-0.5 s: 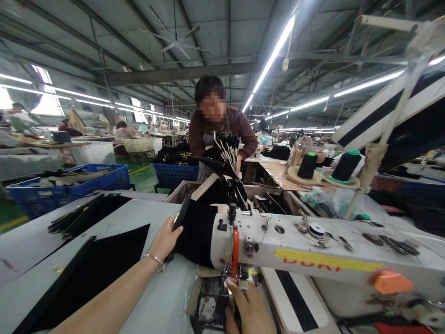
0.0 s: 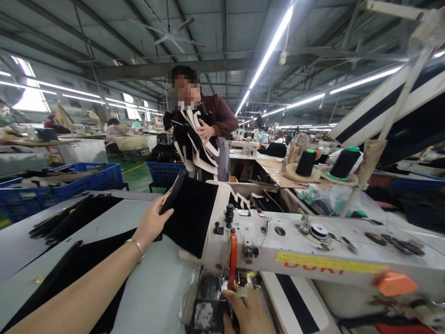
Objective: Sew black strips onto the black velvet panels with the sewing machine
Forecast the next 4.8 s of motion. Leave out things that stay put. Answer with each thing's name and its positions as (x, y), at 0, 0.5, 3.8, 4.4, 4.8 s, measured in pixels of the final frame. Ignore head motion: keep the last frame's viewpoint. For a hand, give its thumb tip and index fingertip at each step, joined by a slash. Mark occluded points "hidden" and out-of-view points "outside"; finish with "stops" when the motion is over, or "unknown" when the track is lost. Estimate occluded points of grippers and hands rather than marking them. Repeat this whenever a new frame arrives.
black velvet panel with zipper strip: (80, 269) (80, 269) hidden outside outside
beige panel with black stripe: (296, 302) (294, 294) outside outside outside
left hand: (176, 208)/(172, 196) (189, 239)/(187, 229) unknown
right hand: (234, 316)/(224, 294) (263, 330)/(257, 298) (225, 333)/(220, 302) outside/(222, 295) outside/(221, 298)

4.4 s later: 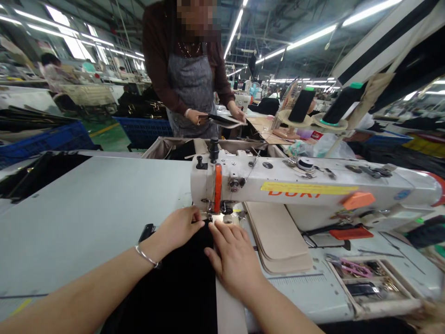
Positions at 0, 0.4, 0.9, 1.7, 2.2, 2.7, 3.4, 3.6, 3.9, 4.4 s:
black velvet panel with zipper strip: (174, 286) (174, 287) (173, 287) (168, 301) (164, 290) (164, 261) (173, 221) (174, 213) (176, 205) (177, 192)
beige panel with black stripe: (229, 292) (227, 293) (224, 291) (232, 311) (229, 302) (218, 264) (216, 231) (215, 227) (216, 223) (215, 217)
left hand: (201, 222)/(199, 222) (203, 235)/(209, 227) (201, 240)/(210, 230) outside outside/(209, 314) (193, 286)/(218, 266) (188, 279)/(208, 277) (188, 266)/(208, 262) (193, 248)/(208, 246) (202, 226)/(209, 227)
right hand: (207, 250)/(209, 225) (208, 250)/(209, 227) (210, 249)/(210, 227) outside outside (215, 323)/(204, 318) (212, 286)/(205, 271) (213, 279)/(205, 263) (215, 268)/(209, 252) (214, 245)/(210, 228)

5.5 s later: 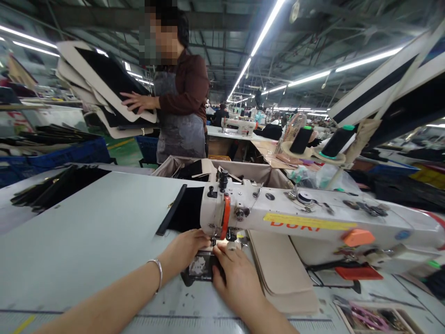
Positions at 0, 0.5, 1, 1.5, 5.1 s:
black velvet panel with zipper strip: (186, 210) (192, 190) (198, 171) stops
beige panel with black stripe: (222, 244) (207, 177) (216, 173) stops
left hand: (204, 245)/(213, 249) (194, 214)/(196, 215) (191, 227)/(195, 216) (182, 265)/(190, 252) outside
right hand: (217, 268)/(212, 249) (221, 265)/(215, 250) (241, 276)/(238, 251) (269, 271)/(271, 262) unknown

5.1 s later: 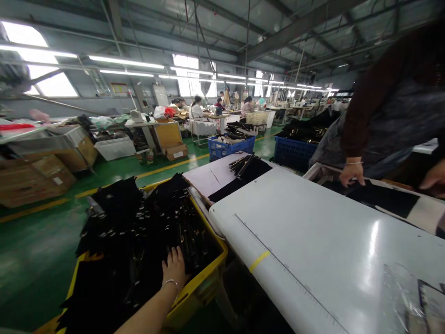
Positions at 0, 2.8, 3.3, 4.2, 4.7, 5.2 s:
black velvet panel with zipper strip: hidden hidden (334, 301) outside outside outside

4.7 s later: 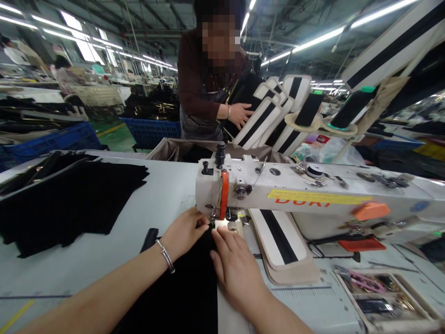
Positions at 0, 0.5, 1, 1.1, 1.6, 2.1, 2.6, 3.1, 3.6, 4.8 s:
beige panel with black stripe: (228, 297) (228, 301) (228, 301) (228, 307) (229, 293) (230, 295) (227, 278) (227, 269) (227, 256) (227, 232)
black velvet panel with zipper strip: (179, 289) (180, 292) (179, 292) (178, 296) (169, 296) (169, 300) (174, 282) (173, 268) (176, 247) (181, 210)
left hand: (205, 225)/(208, 227) (206, 240)/(213, 233) (203, 244)/(214, 232) (203, 244)/(214, 232) outside outside/(216, 321) (203, 272)/(220, 251) outside (186, 315)/(208, 316) (196, 254)/(211, 253)
right hand: (216, 253)/(212, 232) (214, 255)/(212, 231) (217, 252)/(212, 231) (217, 253)/(212, 233) outside outside outside outside/(210, 327) (214, 329)/(208, 308) (218, 272)/(211, 253)

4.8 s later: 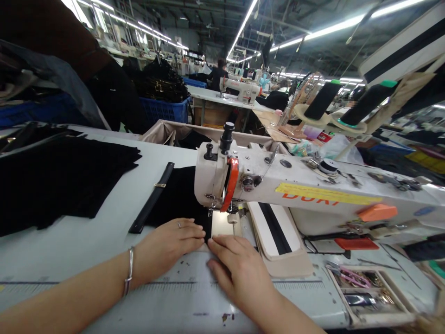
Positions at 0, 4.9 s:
beige panel with black stripe: (273, 227) (206, 270)
left hand: (190, 245)/(206, 245) (204, 246)/(216, 231)

